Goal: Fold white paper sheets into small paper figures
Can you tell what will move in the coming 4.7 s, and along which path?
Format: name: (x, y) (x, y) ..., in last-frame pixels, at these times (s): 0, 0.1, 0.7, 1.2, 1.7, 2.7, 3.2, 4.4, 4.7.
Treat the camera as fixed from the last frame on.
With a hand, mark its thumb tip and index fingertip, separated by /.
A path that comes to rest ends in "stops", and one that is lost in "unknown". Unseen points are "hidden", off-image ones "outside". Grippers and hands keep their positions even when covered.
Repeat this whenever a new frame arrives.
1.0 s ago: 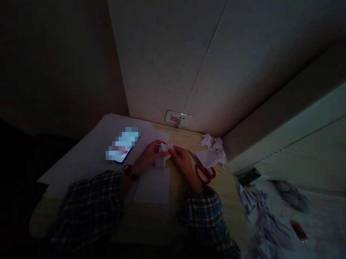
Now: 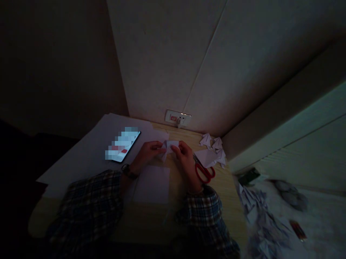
folded white paper figure: (169, 149) (170, 146) (163, 144) (164, 141) (167, 144) (167, 141) stops
left hand: (169, 150)/(165, 151) (167, 148)/(166, 149) (159, 140)/(161, 134) (167, 145)/(163, 146) (168, 148)/(163, 148) (164, 141)/(163, 143) (163, 142)/(164, 143) (166, 146)/(166, 143) (166, 145)/(165, 144)
right hand: (172, 146)/(174, 151) (172, 147)/(173, 150) (171, 148)/(168, 147) (169, 148)/(170, 145) (170, 147)/(172, 151) (172, 146)/(172, 146) stops

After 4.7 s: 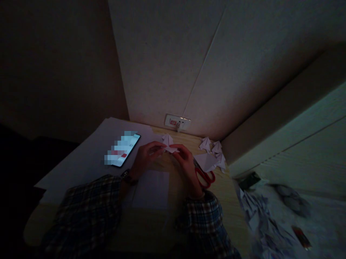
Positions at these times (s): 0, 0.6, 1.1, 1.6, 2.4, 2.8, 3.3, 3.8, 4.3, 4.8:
folded white paper figure: (168, 143) (167, 144) (168, 142) (170, 141) (167, 144) (169, 145) (170, 147) (163, 143) (164, 148) (167, 150)
left hand: (166, 149)/(165, 148) (166, 147)/(164, 150) (166, 150)/(163, 150) (167, 149)/(163, 148) (167, 152)/(162, 148) (167, 153)/(163, 150) (167, 152)/(161, 153) (161, 146)/(160, 144) (163, 148)/(165, 143) (166, 152)/(166, 145)
right hand: (172, 152)/(170, 148) (172, 151)/(170, 149) (172, 150)/(172, 153) (172, 149)/(174, 151) (170, 150)/(171, 152) (169, 151)/(172, 157) (166, 152)/(169, 160) (172, 150)/(176, 137) (167, 154)/(167, 150) (172, 151)/(172, 152)

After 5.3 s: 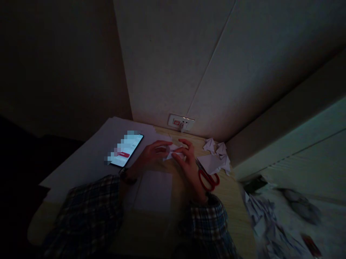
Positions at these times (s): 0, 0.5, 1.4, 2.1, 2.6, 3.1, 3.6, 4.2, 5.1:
right hand: (173, 152)/(172, 155) (173, 153)/(172, 155) (171, 156)/(171, 157) (170, 158)/(171, 159) (171, 156)/(171, 158) (171, 156)/(171, 154) (170, 158)/(171, 158) (176, 151)/(176, 148) (175, 151)/(173, 149)

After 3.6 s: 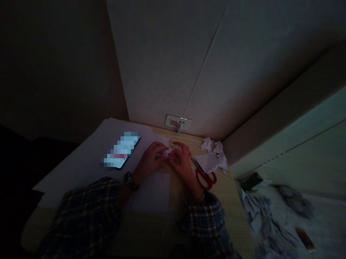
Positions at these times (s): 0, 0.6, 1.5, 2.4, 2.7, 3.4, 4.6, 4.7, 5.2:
folded white paper figure: (168, 153) (169, 150) (166, 158) (163, 159) (165, 159) (165, 159) (167, 159) stops
left hand: (168, 156)/(169, 151) (167, 154)/(168, 142) (168, 152)/(167, 149) (167, 154)/(168, 149) (168, 154)/(169, 149) (168, 154)/(170, 149) stops
right hand: (168, 158)/(168, 159) (173, 151)/(174, 148) (172, 152)/(171, 150) (173, 151)/(173, 153) (175, 151)/(174, 152) (174, 151)/(173, 153) (172, 154)/(173, 159) (173, 155)/(173, 159) (171, 153)/(173, 155)

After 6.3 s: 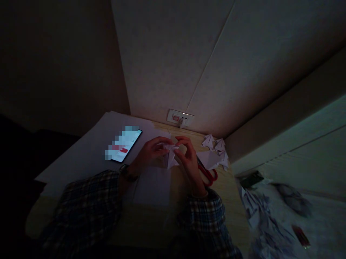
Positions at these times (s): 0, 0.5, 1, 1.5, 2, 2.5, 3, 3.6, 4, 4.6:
right hand: (176, 149)/(176, 147) (177, 148)/(178, 146) (176, 148)/(175, 149) (178, 149)/(177, 152) (175, 151)/(174, 153) (177, 153)/(178, 157) (176, 149)/(175, 152) (179, 146)/(180, 144) (176, 148)/(181, 148) (176, 147)/(181, 152)

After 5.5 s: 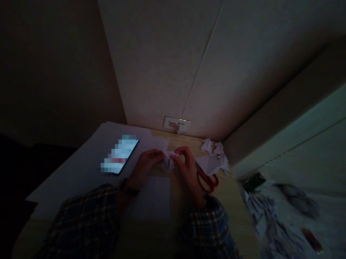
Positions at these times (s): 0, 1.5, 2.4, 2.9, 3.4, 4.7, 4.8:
folded white paper figure: (169, 158) (167, 155) (167, 151) stops
left hand: (168, 155)/(164, 156) (165, 152)/(160, 143) (166, 153)/(163, 158) (167, 156)/(168, 156) (168, 155)/(166, 154) (166, 158)/(165, 146) (166, 158)/(166, 146)
right hand: (173, 154)/(176, 153) (166, 155)/(169, 159) (167, 157)/(173, 160) (172, 153)/(173, 158) (169, 154)/(171, 159) (172, 153)/(173, 157) (175, 152)/(175, 153)

